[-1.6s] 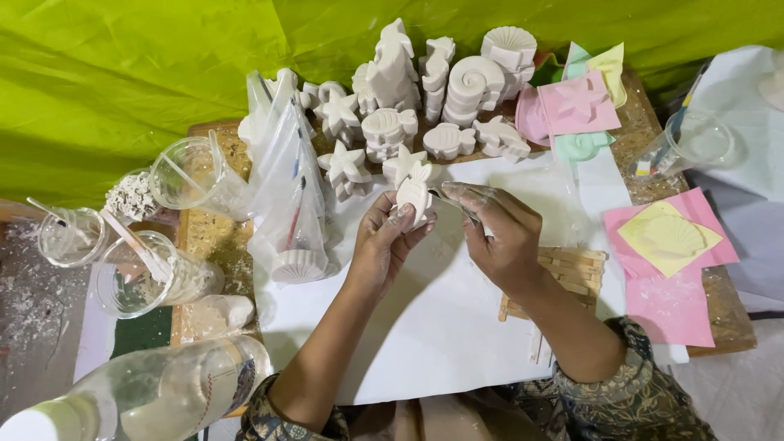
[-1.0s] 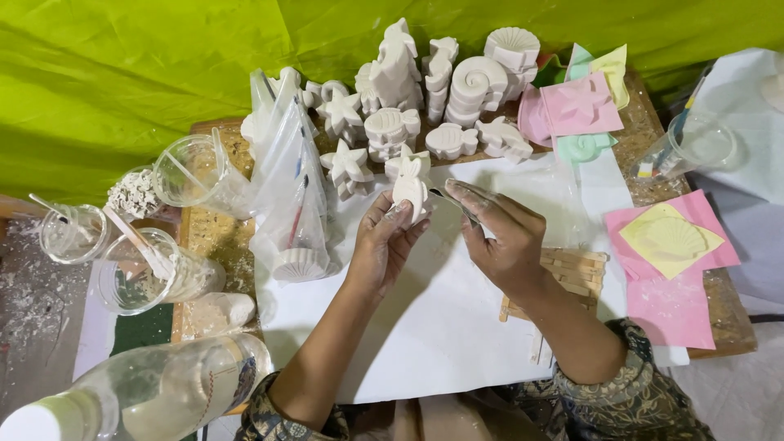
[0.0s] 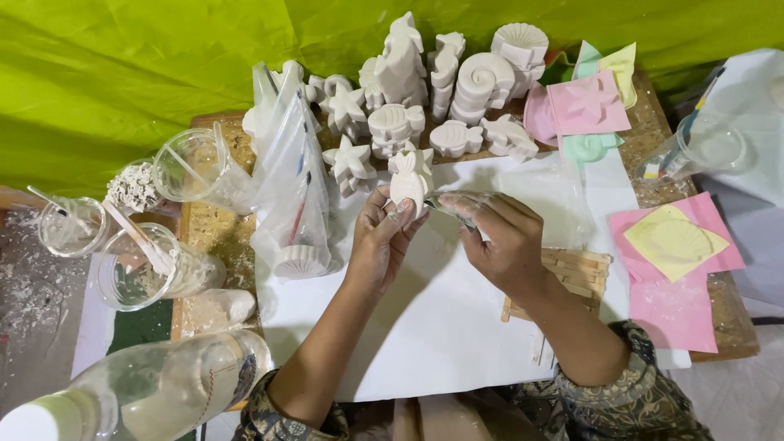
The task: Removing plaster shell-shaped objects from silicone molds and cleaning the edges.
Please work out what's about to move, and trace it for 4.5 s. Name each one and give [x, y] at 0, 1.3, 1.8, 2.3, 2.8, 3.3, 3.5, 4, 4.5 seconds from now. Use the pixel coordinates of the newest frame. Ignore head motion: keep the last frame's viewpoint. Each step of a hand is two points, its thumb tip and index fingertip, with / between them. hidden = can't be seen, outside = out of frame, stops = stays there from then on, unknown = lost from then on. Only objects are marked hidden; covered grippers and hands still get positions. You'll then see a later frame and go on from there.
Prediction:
small piece of sandpaper: [451, 213] [445, 214] [457, 205] [449, 208] [451, 207] [457, 203] [454, 208] [461, 197] [460, 201]
right hand: [464, 204]/[443, 201] [457, 205]/[436, 200] [468, 201]/[448, 192] [458, 203]/[439, 196] [461, 201]/[446, 197] [470, 198]/[452, 190] [467, 202]/[446, 191] [481, 193]/[458, 184] [475, 197]/[449, 186]

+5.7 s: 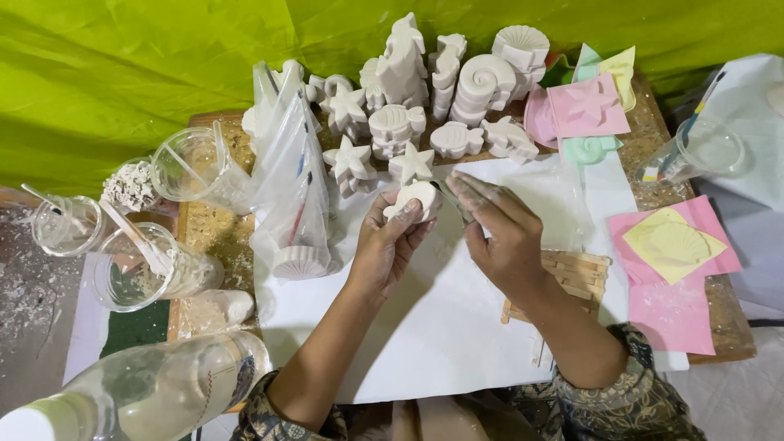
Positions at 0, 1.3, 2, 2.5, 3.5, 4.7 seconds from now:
small piece of sandpaper: [457, 201] [454, 210] [467, 212] [465, 212] [466, 209] [464, 215]
right hand: [473, 201]/[446, 184] [465, 203]/[442, 196] [462, 201]/[452, 203] stops

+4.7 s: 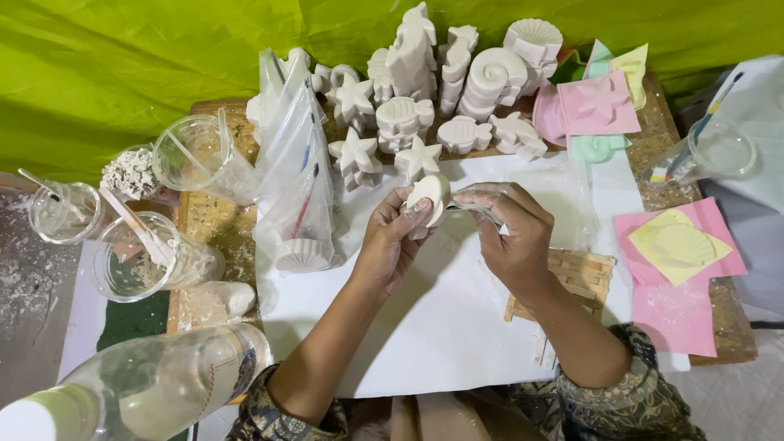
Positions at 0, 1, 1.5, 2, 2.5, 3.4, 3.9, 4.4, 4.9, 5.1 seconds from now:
white plaster fish: [426, 203] [421, 199] [421, 197] [411, 194] [409, 195] [402, 192] [411, 197] [412, 199] [408, 197] [403, 194]
small piece of sandpaper: [473, 212] [471, 213] [475, 202] [452, 218] [446, 218] [454, 213] [453, 215] [454, 219] [454, 220] [466, 214]
left hand: [426, 199]/[423, 194] [418, 191]/[417, 189] [413, 190]/[420, 182] [404, 187]/[412, 178] [405, 186]/[411, 181] [396, 186]/[401, 184] [407, 192]/[410, 185] [412, 193]/[413, 183] [405, 195]/[408, 186] [396, 189]/[404, 181]
right hand: [471, 198]/[459, 200] [470, 199]/[454, 200] [474, 195]/[456, 192] [455, 208]/[438, 202] [447, 209]/[434, 208] [457, 206]/[443, 205] [453, 204]/[438, 205] [454, 207]/[439, 208] [454, 211]/[439, 210] [464, 208]/[448, 207]

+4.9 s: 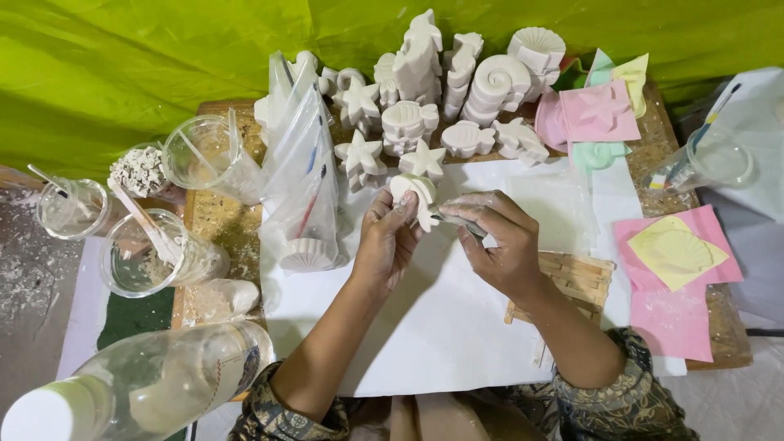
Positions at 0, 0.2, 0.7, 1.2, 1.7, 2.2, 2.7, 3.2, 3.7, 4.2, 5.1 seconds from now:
white plaster fish: [413, 198] [408, 196] [408, 194] [407, 194] [416, 193] [430, 193] [429, 195] [429, 195] [429, 195] [427, 195] [417, 188]
small piece of sandpaper: [459, 222] [471, 216] [474, 212] [466, 217] [476, 210] [465, 211] [470, 205] [471, 203] [473, 202] [475, 201] [452, 216]
left hand: [410, 197]/[413, 188] [402, 190]/[410, 183] [398, 189]/[405, 183] [398, 188]/[407, 187] [403, 188]/[414, 196] [420, 192]/[426, 201] [420, 195]/[424, 201] [420, 194]/[424, 203] [421, 197]/[425, 196] [419, 196]/[424, 196] [409, 193]/[415, 188]
right hand: [460, 213]/[445, 212] [469, 210]/[454, 209] [472, 203]/[459, 205] [464, 208]/[451, 212] [469, 202]/[458, 201] [465, 198]/[451, 200] [467, 195]/[456, 196] [468, 193]/[458, 192] [472, 193]/[460, 191] [473, 192]/[461, 192] [456, 204]/[443, 203]

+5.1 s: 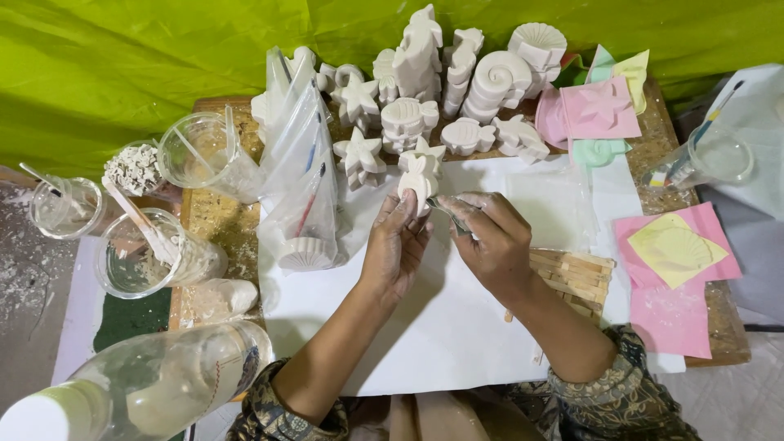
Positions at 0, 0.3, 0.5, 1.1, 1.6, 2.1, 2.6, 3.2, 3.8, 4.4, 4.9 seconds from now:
white plaster fish: [416, 186] [415, 186] [415, 186] [411, 184] [404, 180] [412, 184] [416, 183] [417, 117] [407, 103] stops
small piece of sandpaper: [453, 216] [456, 213] [455, 215] [452, 212] [451, 231] [462, 248] [459, 205] [456, 161] [439, 142] [536, 205] [597, 301]
left hand: [409, 191]/[415, 186] [408, 190]/[414, 183] [409, 189]/[413, 182] [409, 189]/[417, 190] [404, 186]/[405, 186] [424, 191]/[402, 181] [417, 191]/[401, 162] [374, 189]/[388, 181] [375, 189]/[381, 188] [431, 211]/[431, 204] [602, 397]/[607, 348]
right hand: [457, 203]/[444, 202] [459, 201]/[448, 202] [456, 202]/[447, 205] [452, 202]/[443, 197] [447, 220]/[437, 228] [448, 213]/[454, 173] [438, 206]/[435, 188] [430, 143]/[433, 107] [414, 118]/[414, 87] [567, 206]/[544, 170] [654, 287]/[648, 252]

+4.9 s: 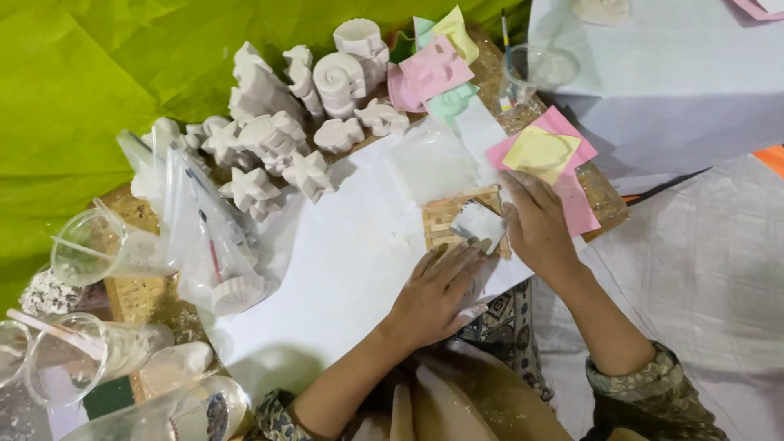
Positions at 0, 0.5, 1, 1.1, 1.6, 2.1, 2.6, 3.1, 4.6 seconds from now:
yellow shell mold with pink backing sheet: [540, 154] [540, 154] [537, 164] [540, 165] [538, 166] [536, 165] [546, 163] [366, 232] [332, 240]
left hand: [490, 306]/[484, 265] [473, 298]/[478, 272] [464, 298]/[467, 275] [465, 299]/[468, 273] [458, 296]/[467, 270] [461, 298]/[466, 274] [448, 286]/[449, 261] [351, 244]/[344, 232] [325, 265]/[311, 237]
right hand: [507, 201]/[494, 175] [541, 178]/[542, 147] [555, 147]/[565, 168] [547, 157]/[590, 167] [545, 157]/[580, 166] [530, 175]/[568, 142] [536, 166]/[558, 141] [367, 238]/[375, 201] [346, 261]/[339, 225]

